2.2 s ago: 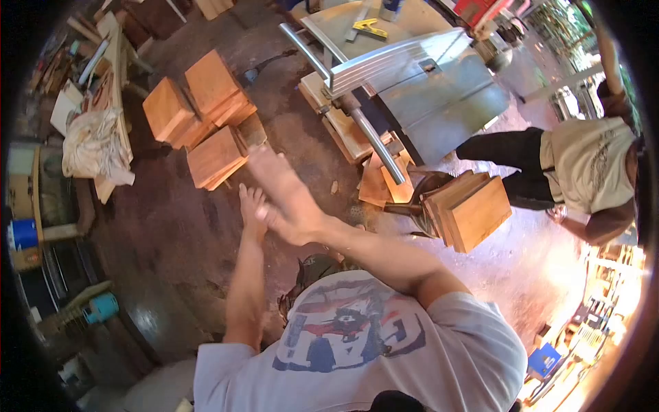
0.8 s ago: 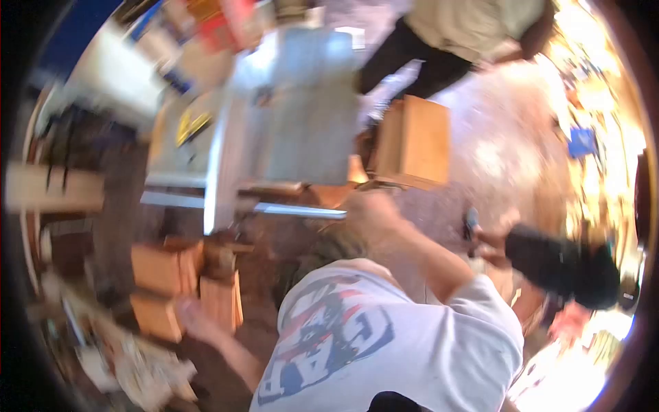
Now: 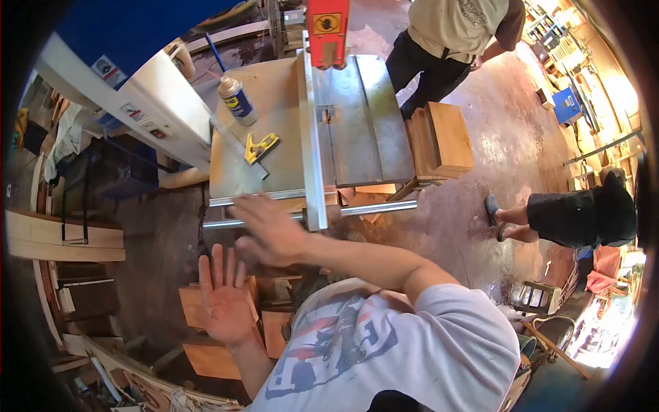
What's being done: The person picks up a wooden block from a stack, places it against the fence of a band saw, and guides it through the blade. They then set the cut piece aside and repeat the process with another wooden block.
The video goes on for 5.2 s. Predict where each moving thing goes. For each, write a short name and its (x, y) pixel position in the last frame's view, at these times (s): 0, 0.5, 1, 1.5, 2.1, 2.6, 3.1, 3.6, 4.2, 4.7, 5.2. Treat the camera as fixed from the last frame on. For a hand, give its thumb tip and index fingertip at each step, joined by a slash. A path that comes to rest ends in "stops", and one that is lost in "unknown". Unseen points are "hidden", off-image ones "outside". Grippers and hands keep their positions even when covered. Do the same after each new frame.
left hand: (187, 306)/(205, 255) (176, 197)/(166, 191) (182, 124)/(167, 127) (174, 124)/(157, 130) (181, 117)/(160, 137) (183, 117)/(157, 136) (182, 116)/(158, 137) (183, 115)/(152, 137) stops
right hand: (243, 248)/(232, 216) (365, 197)/(363, 191) (366, 197)/(369, 196) stops

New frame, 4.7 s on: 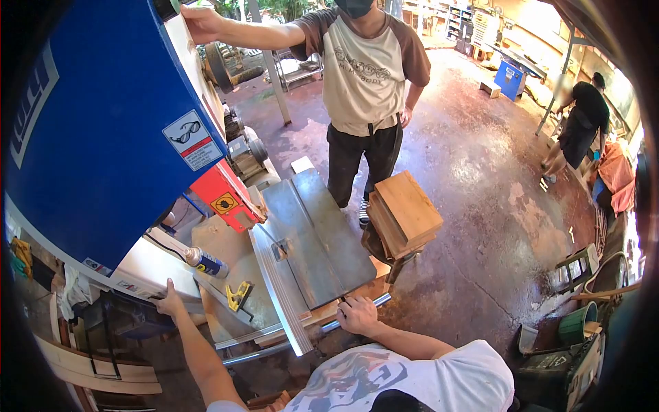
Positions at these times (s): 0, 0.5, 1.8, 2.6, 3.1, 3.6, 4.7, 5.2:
left hand: (169, 280)/(150, 300) (169, 280)/(150, 299) (171, 281)/(151, 299) (171, 281)/(151, 299) (171, 281)/(154, 298) (172, 279)/(153, 296) (172, 279)/(152, 297) (181, 322)/(166, 327)

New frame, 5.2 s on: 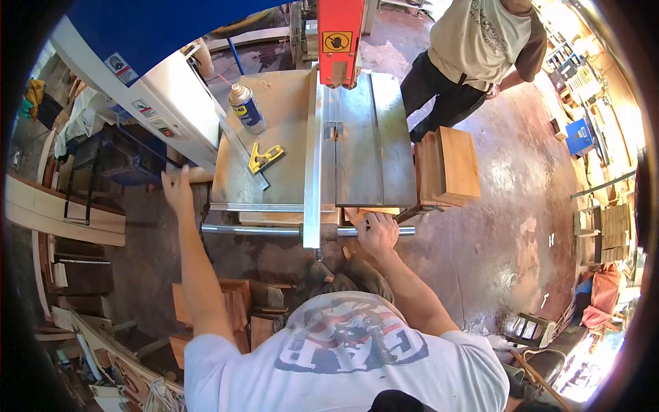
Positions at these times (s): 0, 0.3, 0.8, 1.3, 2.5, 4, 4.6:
thick reddish-brown wooden block: (262, 332) (262, 332) (262, 332) (262, 332) (250, 369) (355, 203) (350, 181)
left hand: (186, 167)/(164, 169) (211, 272)/(200, 272) (264, 308)/(251, 306) (264, 345)/(265, 344) (288, 386)/(264, 384) (361, 272)/(334, 245) (350, 251)/(312, 215)
right hand: (364, 221)/(366, 219) (369, 219)/(371, 208) (346, 205)/(344, 184) (394, 290)/(382, 279) (284, 322)/(283, 331) (354, 215)/(352, 181) (337, 186)/(345, 163)

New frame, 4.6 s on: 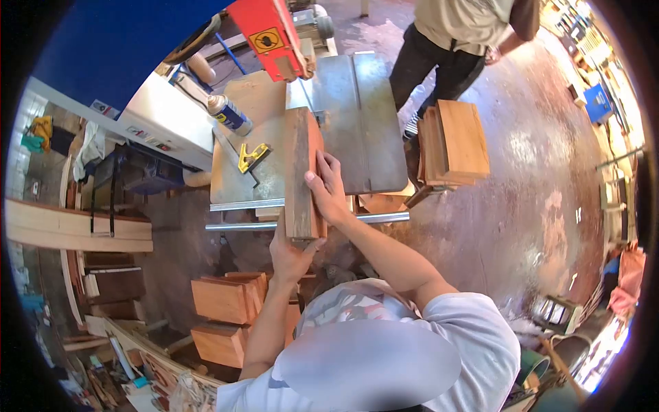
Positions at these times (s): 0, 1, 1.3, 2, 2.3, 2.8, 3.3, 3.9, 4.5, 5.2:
thick reddish-brown wooden block: (304, 175) (296, 161) (296, 158) (296, 155) (297, 155) (298, 150) (299, 148) (300, 142) (298, 137) (298, 134)
left hand: (327, 242)/(290, 209) (311, 228)/(283, 177) (310, 223)/(285, 176) (311, 220)/(287, 176) (310, 219)/(286, 176) (310, 215)/(288, 171) (309, 212)/(289, 173) (309, 205)/(287, 166) (310, 202)/(289, 159) (310, 195)/(288, 153)
right hand: (304, 179)/(319, 154) (319, 230)/(320, 172) (321, 226)/(317, 169) (322, 225)/(323, 169) (319, 224)/(324, 166) (320, 220)/(320, 165) (319, 219)/(324, 162) (319, 213)/(323, 158) (317, 210)/(324, 154) (316, 204)/(325, 149)

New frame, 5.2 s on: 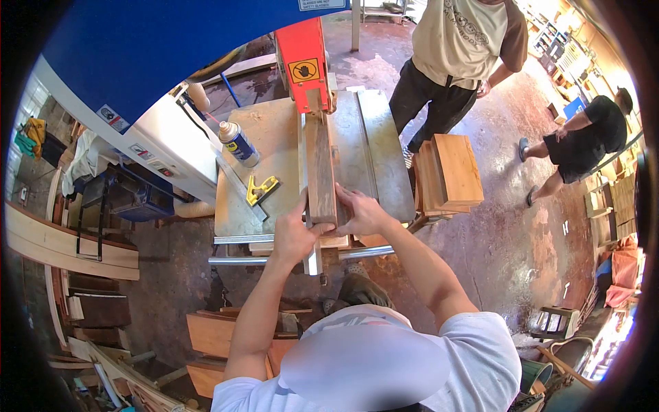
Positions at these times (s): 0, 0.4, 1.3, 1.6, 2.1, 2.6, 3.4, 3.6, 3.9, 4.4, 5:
thick reddish-brown wooden block: (320, 168) (320, 167) (320, 163) (320, 161) (319, 157) (319, 155) (319, 151) (319, 150) (319, 149) stops
left hand: (331, 228)/(310, 186) (332, 225)/(307, 185) (331, 215)/(310, 175) (331, 212)/(308, 172) (331, 207)/(311, 167) (331, 201)/(310, 163) unknown
right hand: (333, 237)/(339, 183) (336, 230)/(338, 178) (331, 226)/(335, 173) (333, 225)/(335, 171) (330, 220)/(337, 168) (333, 216)/(334, 163) (332, 209)/(334, 159) (331, 207)/(332, 157) (332, 206)/(332, 157) (331, 201)/(331, 152) (331, 197)/(329, 149)

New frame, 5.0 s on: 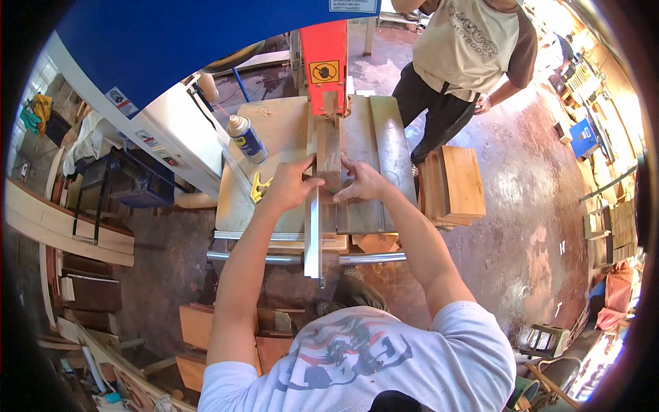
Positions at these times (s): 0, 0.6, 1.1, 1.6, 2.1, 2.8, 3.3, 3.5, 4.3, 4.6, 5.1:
left hand: (323, 184)/(319, 154) (323, 178)/(316, 151) (323, 174)/(318, 149) (324, 169)/(320, 145) (322, 164)/(320, 141) (319, 160)/(317, 133) (322, 154)/(320, 135) (322, 153)/(319, 130) (320, 147)/(320, 126) stops
right hand: (337, 201)/(339, 152) (338, 198)/(341, 150) (339, 194)/(338, 149) (339, 189)/(337, 146) (349, 160)/(339, 141) (351, 155)/(338, 135) (353, 157)/(339, 134) (353, 153)/(339, 132) (351, 147)/(340, 129) stops

